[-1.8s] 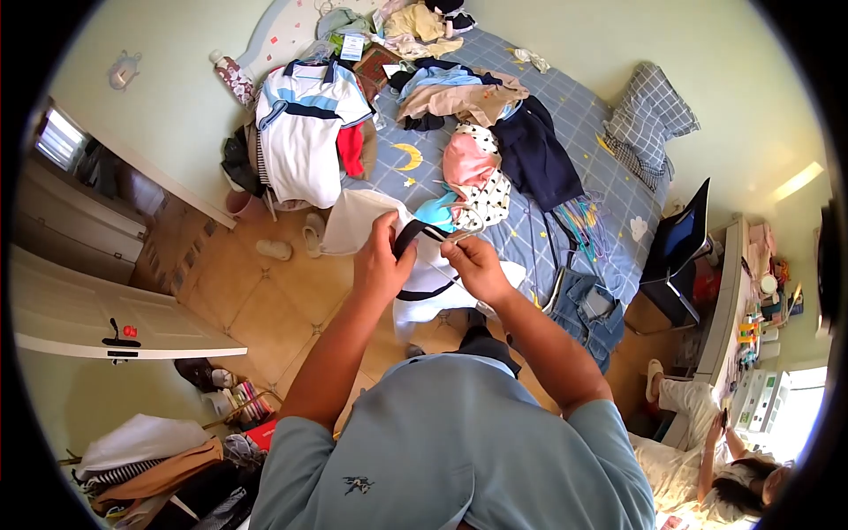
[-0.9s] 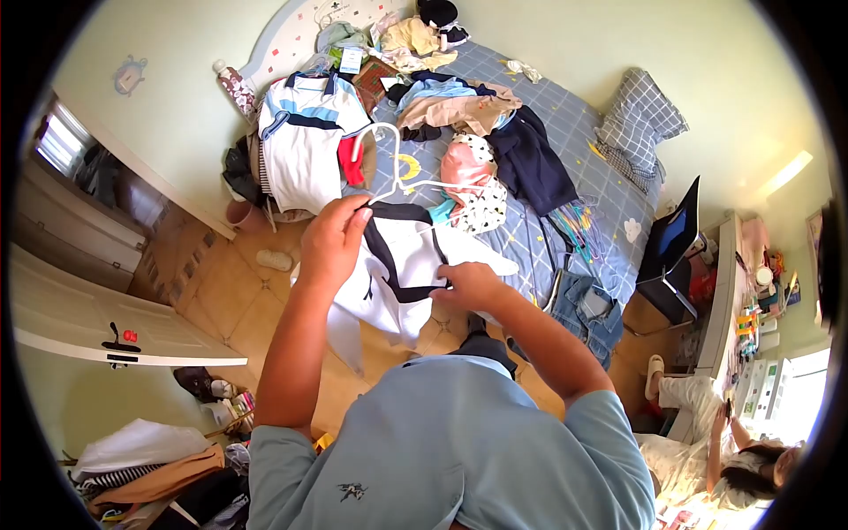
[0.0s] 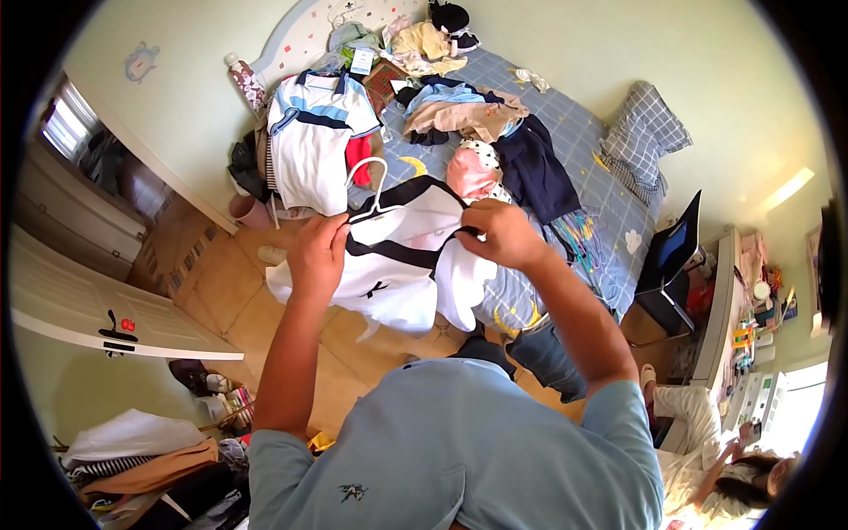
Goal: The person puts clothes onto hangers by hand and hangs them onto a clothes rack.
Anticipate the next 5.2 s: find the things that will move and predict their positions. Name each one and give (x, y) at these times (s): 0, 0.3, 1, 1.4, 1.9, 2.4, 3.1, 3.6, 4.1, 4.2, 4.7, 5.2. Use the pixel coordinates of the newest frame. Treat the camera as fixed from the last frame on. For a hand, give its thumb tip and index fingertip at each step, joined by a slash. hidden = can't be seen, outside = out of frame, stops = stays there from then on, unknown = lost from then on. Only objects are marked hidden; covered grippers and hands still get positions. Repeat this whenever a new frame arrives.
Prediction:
white plastic hanger: (376, 208) (356, 195) (366, 188) (368, 165) (350, 107) (263, 105) (226, 96) (294, 54) (329, 68) (326, 69) (309, 62) (310, 63)
white top with black V-neck: (404, 281) (403, 263) (376, 259) (372, 235) (359, 177) (288, 148) (238, 147) (280, 92) (307, 101) (307, 98) (310, 73) (314, 72)
white and blue polo shirt: (315, 139) (315, 139) (315, 139) (315, 139) (315, 139) (315, 139) (315, 139) (315, 139) (315, 139) (315, 139) (315, 139) (332, 117)
left hand: (346, 227)/(344, 218) (333, 219)/(332, 207) (288, 240)/(283, 225) (282, 248)/(282, 241) (277, 211)/(273, 205) (233, 197)/(229, 201) (211, 182)/(208, 178) (238, 124)/(240, 126) (262, 86)/(258, 85) (278, 85)/(276, 86) (317, 58)/(319, 61) (317, 61)/(320, 65)
right hand: (464, 237)/(472, 230) (441, 279)/(425, 262) (439, 197)/(436, 186) (436, 166)/(433, 158) (409, 103)/(409, 97) (310, 90)/(307, 84) (256, 91)/(258, 87) (315, 55)/(317, 56) (344, 74)/(347, 75) (342, 75)/(345, 76) (331, 67)/(332, 69) (336, 68)/(338, 65)

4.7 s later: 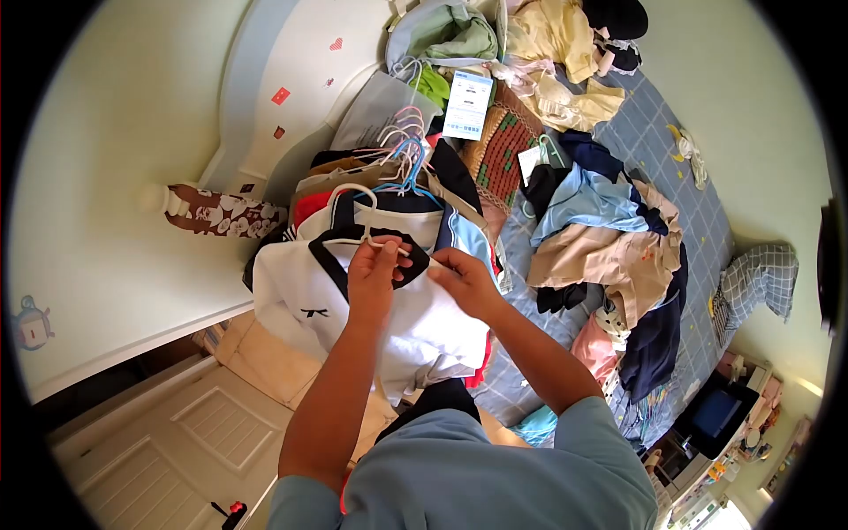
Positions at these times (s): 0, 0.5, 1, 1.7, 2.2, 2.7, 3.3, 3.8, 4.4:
white plastic hanger: (367, 237) (371, 238) (360, 254) (268, 418) outside outside outside outside outside
white top with black V-neck: (391, 325) (401, 324) (412, 330) (319, 412) outside outside outside outside outside
white and blue polo shirt: (424, 223) (408, 224) (421, 272) (366, 390) (345, 529) outside outside outside outside
red garment: (311, 208) (311, 208) (311, 208) (362, 291) (308, 493) outside outside outside outside
left hand: (391, 244)/(397, 240) (393, 246)/(398, 240) (383, 252)/(389, 249) (314, 397)/(323, 388) outside outside outside outside outside
right hand: (434, 265)/(436, 259) (431, 201)/(436, 193) (424, 214)/(425, 215) (398, 292)/(399, 290) outside outside outside outside outside

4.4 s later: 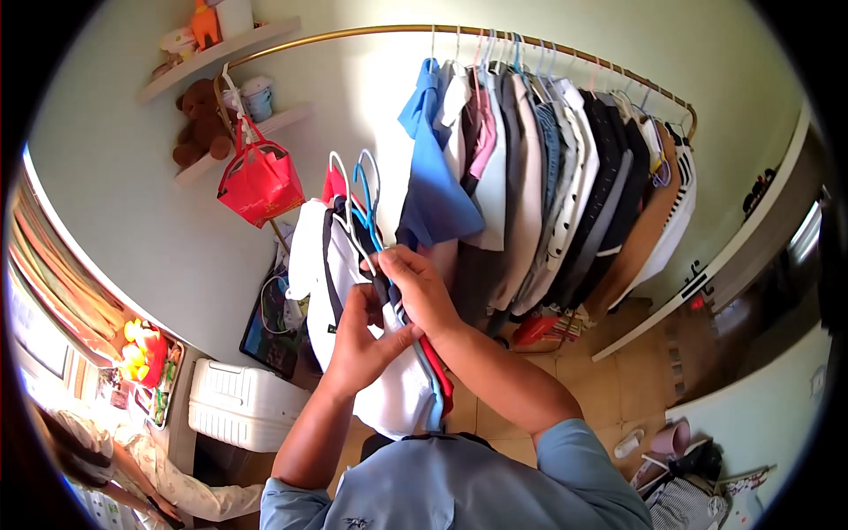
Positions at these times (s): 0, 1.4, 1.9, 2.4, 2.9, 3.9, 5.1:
white plastic hanger: (351, 231) (318, 67) (357, 51) (418, 44) (416, 58) (419, 60) hidden
white top with black V-neck: (371, 347) (330, 174) (360, 158) (411, 156) (418, 167) (408, 156) hidden
white and blue polo shirt: (424, 371) (369, 172) (397, 157) (454, 164) (455, 179) (445, 152) hidden
red garment: (427, 347) (359, 124) (433, 131) (452, 145) (452, 145) (452, 145) hidden
left hand: (420, 331)/(387, 301) (344, 88)/(345, 86) (381, 78)/(382, 73) (442, 68)/(445, 67) (435, 73)/(441, 77) (431, 235)/(434, 232) (637, 521)/(637, 521)
right hand: (386, 256)/(370, 267) (383, 57)/(376, 67) (460, 75)/(458, 81) (459, 69)/(460, 70) (440, 92)/(446, 77) (467, 296)/(472, 289) outside

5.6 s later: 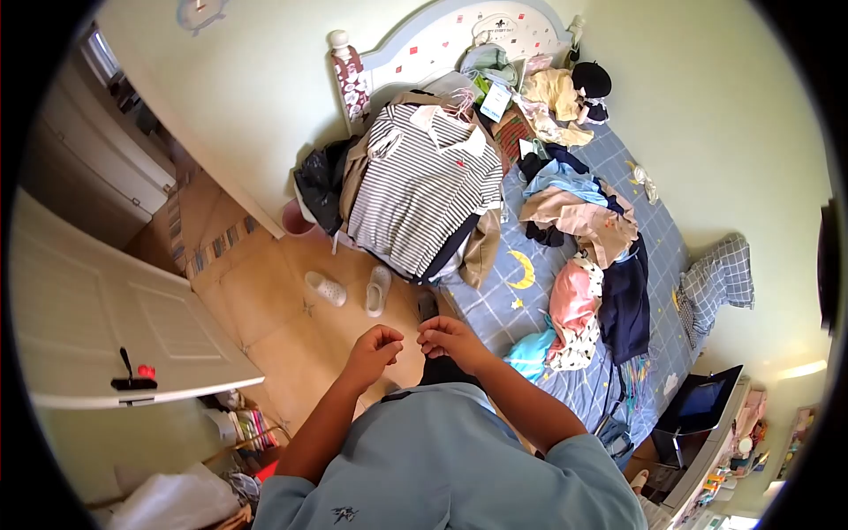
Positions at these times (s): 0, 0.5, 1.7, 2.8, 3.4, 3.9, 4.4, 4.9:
striped polo shirt with cream collar: (424, 192) (424, 192) (419, 189) (416, 183) (408, 178) (373, 211) (347, 313) (346, 429)
dark top on pink hanger: hidden hidden (442, 141) (456, 128) (441, 122) (378, 161) (320, 303) hidden
tan top: hidden hidden (441, 79) (449, 126) (448, 112) (396, 151) (347, 300) (363, 450)
left hand: (399, 344)/(400, 339) (419, 186)/(419, 186) (455, 108)/(458, 113) (461, 106)/(462, 110) (446, 98)/(449, 102) (375, 136)/(378, 136) (298, 291)/(296, 285) (341, 469)/(336, 465)
right hand: (428, 332)/(422, 332) (452, 159)/(453, 157) (473, 122)/(475, 118) (470, 116)/(477, 109) (468, 99)/(468, 97) (388, 136)/(387, 132) (325, 307)/(312, 286) (381, 476)/(373, 460)

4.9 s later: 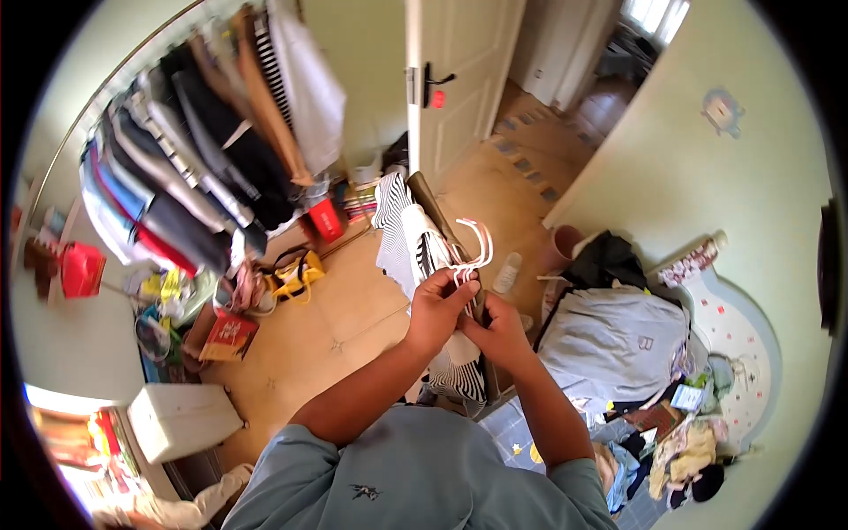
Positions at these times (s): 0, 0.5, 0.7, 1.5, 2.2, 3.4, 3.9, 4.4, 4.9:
striped polo shirt with cream collar: (431, 291) (280, 338) (218, 352) (115, 316) (87, 261) (87, 223) (101, 206) stops
dark top on pink hanger: hidden hidden hidden (107, 307) (79, 242) (88, 214) (103, 201) stops
tan top: (470, 305) (261, 362) (184, 369) (79, 307) (73, 235) (70, 221) stops
left hand: (471, 283)/(472, 278) (225, 367)/(224, 356) (167, 398)/(161, 360) (68, 292)/(67, 282) (51, 239)/(50, 228) (51, 195)/(53, 184) (66, 183)/(71, 177) (63, 218)/(61, 211) (127, 268)/(124, 270)
right hand: (460, 320)/(472, 313) (225, 363)/(226, 352) (157, 370)/(158, 361) (65, 282)/(66, 285) (56, 200)/(60, 202) (57, 195)/(59, 196) (73, 190)/(74, 176) (68, 224)/(63, 215) (135, 282)/(138, 276)

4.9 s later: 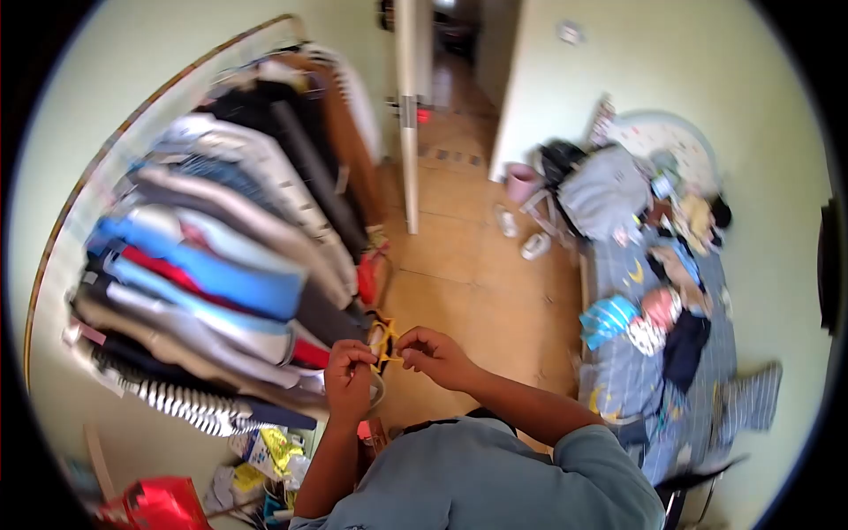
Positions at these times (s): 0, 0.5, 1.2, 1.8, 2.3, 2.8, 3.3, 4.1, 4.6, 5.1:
light grey sweatshirt with B logo: (603, 192) (603, 192) (603, 192) (603, 192) (606, 192) (617, 180) (617, 181) (616, 181) (616, 174) (609, 161)
black top with white logo: hidden hidden (645, 206) (645, 206) (645, 206) (645, 206) (626, 179) (641, 180) (643, 174) (632, 152)
plain grey top: hidden hidden hidden hidden hidden (643, 149) (643, 149) (639, 165) (641, 159) (630, 126)
left hand: (366, 361)/(370, 362) (589, 321)/(586, 317) (616, 220)/(610, 224) (617, 166)/(615, 168) (629, 164)/(627, 166) (647, 164)/(644, 167) (645, 158)/(644, 162) (644, 158)/(643, 160) (643, 150)/(643, 153) (633, 132)/(634, 135)
right hand: (405, 355)/(398, 348) (597, 323)/(591, 322) (625, 217)/(622, 213) (627, 183)/(625, 183) (645, 180)/(648, 180) (648, 167)/(648, 167) (643, 180)/(645, 179) (649, 176)/(651, 174) (651, 168)/(650, 168) (636, 138)/(635, 136)

